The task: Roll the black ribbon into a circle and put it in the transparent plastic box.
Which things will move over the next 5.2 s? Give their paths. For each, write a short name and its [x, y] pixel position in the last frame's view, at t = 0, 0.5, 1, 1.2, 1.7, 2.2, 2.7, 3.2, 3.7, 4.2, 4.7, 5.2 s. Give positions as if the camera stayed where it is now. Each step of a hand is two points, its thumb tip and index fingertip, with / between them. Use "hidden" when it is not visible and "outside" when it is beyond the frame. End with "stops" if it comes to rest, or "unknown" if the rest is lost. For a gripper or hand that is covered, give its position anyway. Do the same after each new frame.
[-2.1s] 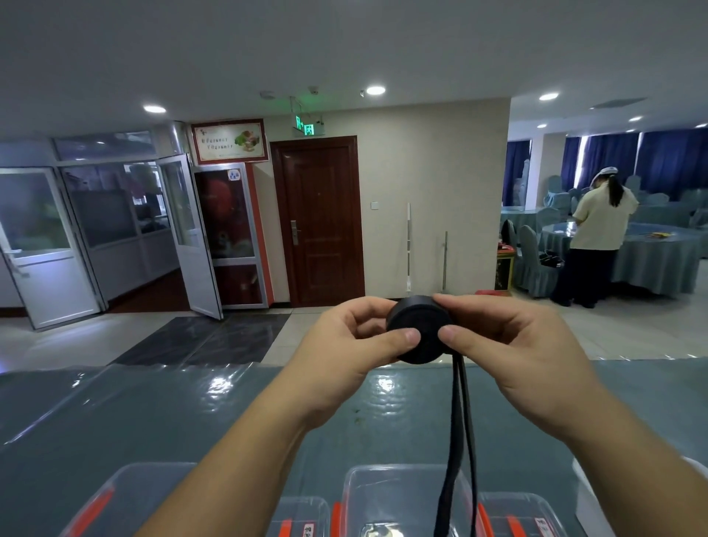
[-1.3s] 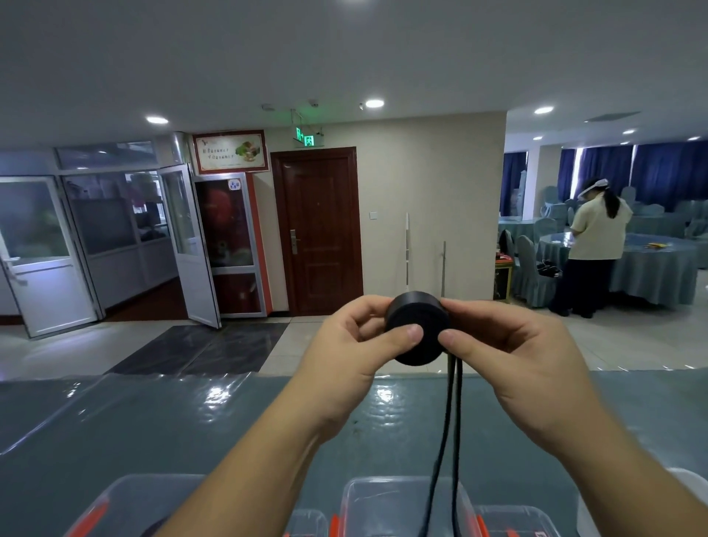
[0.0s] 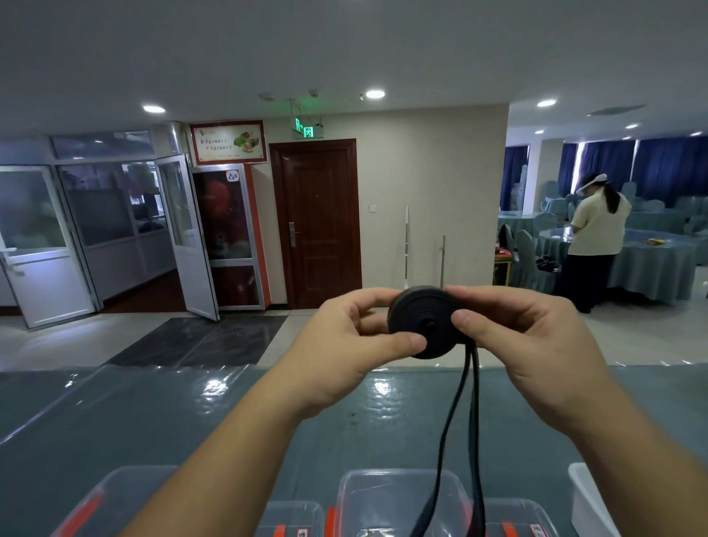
black ribbon: [426, 322] [418, 317] [413, 327] [419, 332] [419, 333] [421, 311] [418, 322] [422, 324] [417, 313] [427, 348] [425, 339] [416, 315]
left hand: [415, 341]/[414, 301] [411, 319]/[414, 303] [407, 307]/[416, 298] [417, 322]/[415, 309] [414, 318]/[419, 305] [411, 318]/[414, 297] [416, 332]/[413, 302] [418, 330]/[417, 300] [418, 327]/[410, 296] [413, 334]/[418, 321] [416, 343]/[419, 319] [422, 329]/[412, 298]
right hand: [458, 317]/[450, 287] [456, 324]/[446, 284] [442, 325]/[439, 290] [446, 331]/[437, 296] [446, 326]/[438, 292] [463, 314]/[455, 279] [449, 321]/[442, 284] [454, 314]/[448, 282] [457, 312]/[451, 277] [451, 334]/[437, 306] [458, 325]/[450, 297] [457, 308]/[453, 276]

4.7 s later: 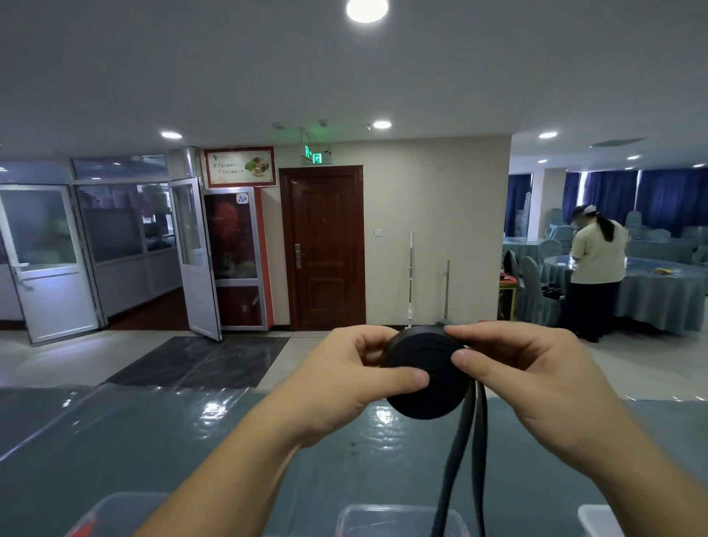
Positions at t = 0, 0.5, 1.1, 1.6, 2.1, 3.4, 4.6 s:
black ribbon: [426, 372] [417, 348] [423, 368] [428, 372] [428, 357] [457, 399] [476, 392]
left hand: [418, 376]/[421, 352] [423, 362]/[414, 330] [416, 338]/[424, 332] [418, 355]/[422, 341] [418, 359]/[416, 339] [446, 386]/[444, 362] [474, 382]/[470, 367]
right hand: [459, 360]/[450, 332] [458, 343]/[453, 311] [454, 357]/[441, 326] [456, 352]/[447, 326] [476, 358]/[465, 321] [498, 374]/[478, 347] [528, 379]/[509, 350]

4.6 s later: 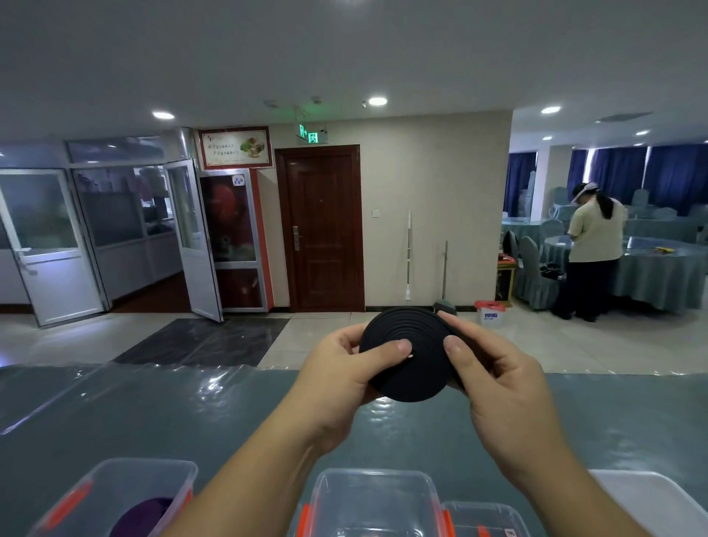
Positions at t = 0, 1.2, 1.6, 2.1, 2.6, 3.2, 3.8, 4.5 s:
black ribbon: [408, 354] [397, 351] [402, 356] [408, 402] [401, 450] [378, 506] outside outside
left hand: [406, 345]/[408, 333] [399, 346]/[400, 333] [394, 342]/[399, 334] [388, 357]/[404, 368] [390, 449]/[390, 447] [369, 502]/[362, 500] outside outside
right hand: [453, 341]/[439, 316] [436, 358]/[438, 335] [442, 352]/[442, 334] [441, 392]/[438, 363] [431, 438]/[426, 423] [401, 503]/[394, 491] outside outside

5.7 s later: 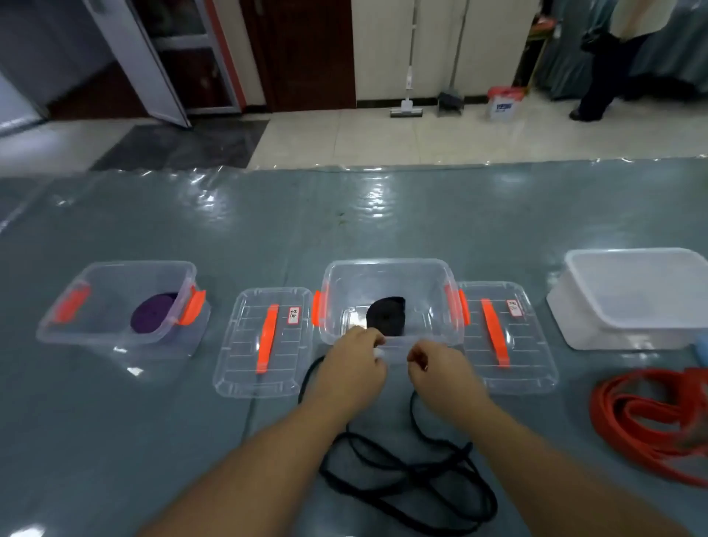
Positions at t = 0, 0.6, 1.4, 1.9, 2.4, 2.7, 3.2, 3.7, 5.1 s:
black ribbon: [412, 467] [389, 465] [421, 337] [414, 156] outside outside outside outside outside
left hand: [379, 358]/[384, 340] [356, 481]/[363, 456] [382, 328]/[398, 310] [407, 189]/[410, 155] [459, 15]/outside outside unknown
right hand: [413, 358]/[409, 358] [417, 478]/[408, 461] [403, 329]/[405, 334] [439, 96]/[408, 84] outside outside unknown

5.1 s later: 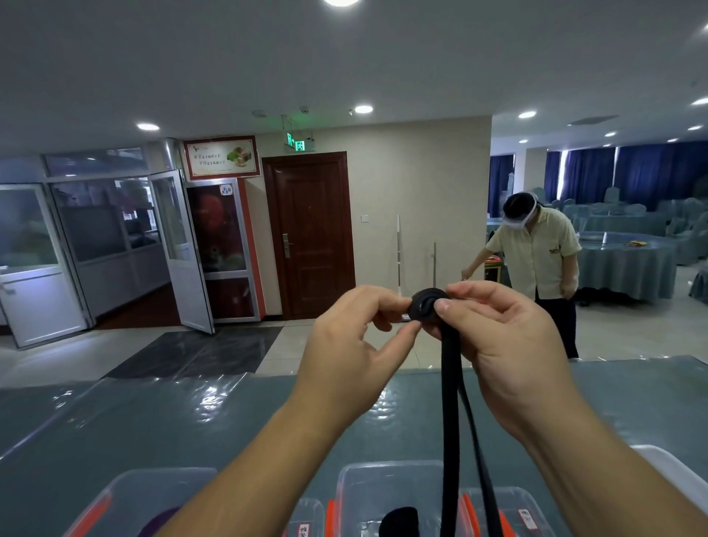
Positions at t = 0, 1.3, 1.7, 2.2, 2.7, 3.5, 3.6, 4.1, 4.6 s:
black ribbon: [429, 308] [417, 317] [417, 312] [414, 315] [407, 310] [412, 318] [412, 300] [412, 300] [412, 307]
left hand: [412, 323]/[412, 301] [403, 319]/[411, 301] [406, 311]/[411, 307] [405, 317]/[412, 307] [405, 316]/[406, 302] [405, 324]/[412, 308] [405, 310]/[409, 293] stops
right hand: [443, 308]/[447, 293] [434, 318]/[430, 298] [432, 315]/[434, 294] [429, 315]/[434, 296] [429, 310]/[424, 290] [428, 313]/[421, 292] [433, 300]/[430, 277] [431, 303]/[427, 274] [436, 307]/[425, 284]

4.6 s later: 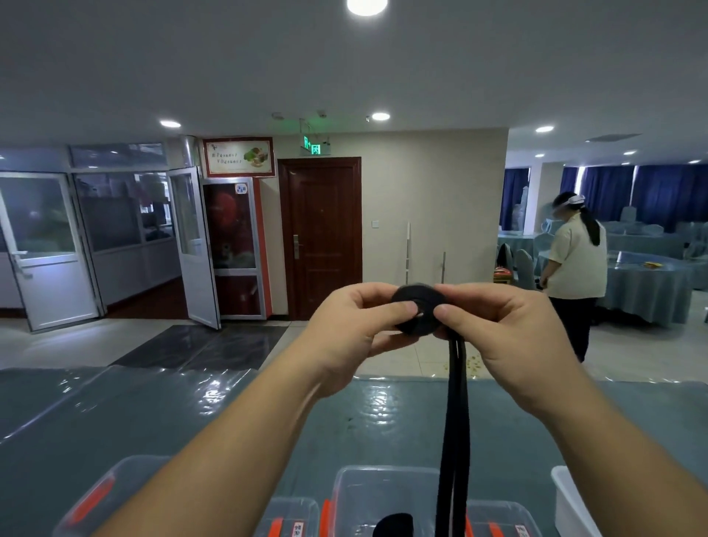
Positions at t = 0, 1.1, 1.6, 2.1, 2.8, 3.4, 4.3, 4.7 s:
black ribbon: [418, 310] [417, 301] [419, 315] [419, 331] [421, 320] [417, 297] [420, 313] [423, 316]
left hand: [411, 311]/[416, 305] [411, 299]/[418, 291] [413, 314]/[416, 306] [415, 328]/[420, 321] [421, 310]/[426, 300] [410, 291]/[415, 282] [416, 303]/[419, 299] [415, 303]/[420, 298]
right hand: [442, 311]/[433, 288] [443, 306]/[439, 277] [448, 319]/[437, 292] [446, 329]/[433, 298] [447, 319]/[436, 286] [448, 300]/[444, 268] [452, 312]/[444, 281] [454, 312]/[447, 282]

